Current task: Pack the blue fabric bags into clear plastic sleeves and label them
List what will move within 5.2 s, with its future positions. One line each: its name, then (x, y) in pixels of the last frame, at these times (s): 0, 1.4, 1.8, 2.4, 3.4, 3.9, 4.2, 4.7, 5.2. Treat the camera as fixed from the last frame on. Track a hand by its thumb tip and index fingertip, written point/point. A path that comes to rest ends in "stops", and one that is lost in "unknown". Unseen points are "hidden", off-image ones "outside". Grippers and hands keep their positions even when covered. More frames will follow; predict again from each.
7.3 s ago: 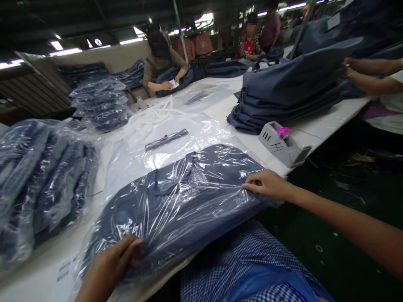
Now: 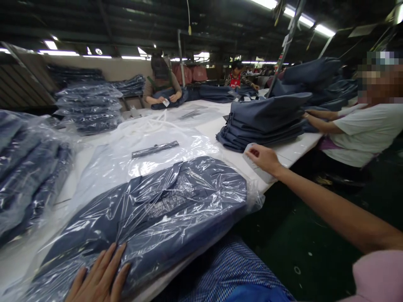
blue bag in clear plastic sleeve: (151, 220) (151, 220) (151, 220) (151, 220) (151, 220) (151, 220) (151, 220) (151, 220) (187, 205)

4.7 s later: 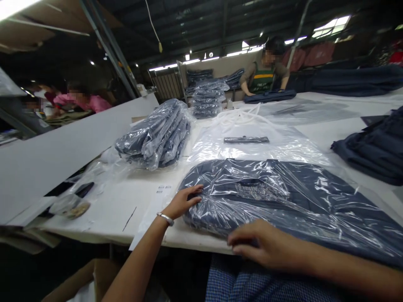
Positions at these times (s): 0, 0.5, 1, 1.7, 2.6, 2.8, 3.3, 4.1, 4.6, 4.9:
blue bag in clear plastic sleeve: (271, 206) (264, 203) (261, 200) (256, 134) (260, 199) (260, 199) (249, 193) stops
white label backing sheet: (150, 214) (150, 214) (150, 214) (150, 214) (150, 214) (150, 214) (150, 214) (150, 226) (159, 295) (170, 269)
small barcode sticker: (159, 192) (159, 192) (159, 192) (159, 192) (159, 192) (159, 192) (159, 192) (159, 192) (162, 239) (161, 263)
left hand: (200, 196)/(202, 185) (218, 208)/(219, 197) (250, 227)/(270, 212) (239, 138)/(223, 136) (254, 225)/(267, 230) (279, 247)/(285, 260) (207, 199)/(206, 185) (143, 249)/(127, 248) outside (155, 300)/(148, 277)
right hand: (234, 248)/(228, 248) (306, 265)/(290, 261) (299, 258)/(285, 235) (340, 154)/(350, 129) (246, 151)/(246, 148) (243, 155)/(241, 152) (296, 219)/(290, 197) (180, 255)/(175, 249) (166, 252)/(165, 253) (169, 276)/(167, 267)

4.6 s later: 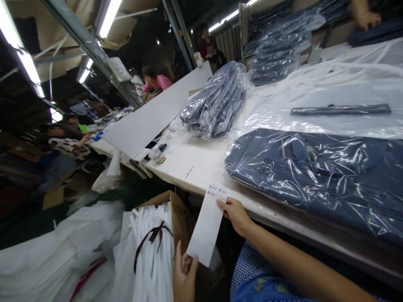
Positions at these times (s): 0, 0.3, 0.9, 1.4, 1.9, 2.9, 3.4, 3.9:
white label backing sheet: (207, 225) (217, 213) (222, 220) (219, 219) (205, 199) (198, 177) stops
small barcode sticker: (211, 193) (210, 206) (215, 212) (210, 206) (187, 196) (247, 191) (313, 182) (319, 165)
left hand: (194, 251)/(179, 240) (208, 224)/(204, 210) (218, 224)/(215, 207) (211, 216)/(198, 199) (180, 204)/(169, 196) (253, 202)/(243, 181) (330, 178)/(312, 155) (319, 152)/(334, 147)
right hand: (216, 200)/(214, 201) (218, 215)/(216, 210) (224, 221)/(219, 227) (219, 216)/(215, 216) (208, 183)/(209, 185) (267, 198)/(258, 201) (371, 183)/(359, 191) (347, 156)/(352, 169)

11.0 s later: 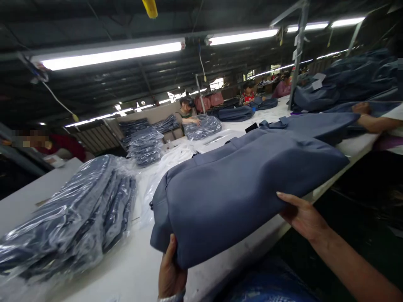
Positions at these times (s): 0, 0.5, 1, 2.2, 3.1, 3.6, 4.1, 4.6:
blue fabric bag with hang tags: (242, 189) (239, 209) (236, 229) (247, 216) stops
paper hang tags: (208, 163) (180, 198) (186, 197) (187, 193) (184, 208) (187, 201) (186, 211) (186, 216)
right hand: (278, 195)/(277, 187) (257, 276)/(261, 288) (190, 204)/(191, 211) (193, 200)/(191, 195) (192, 204)/(186, 205) (192, 200)/(190, 199) (194, 201)/(188, 200) (195, 204)/(186, 204)

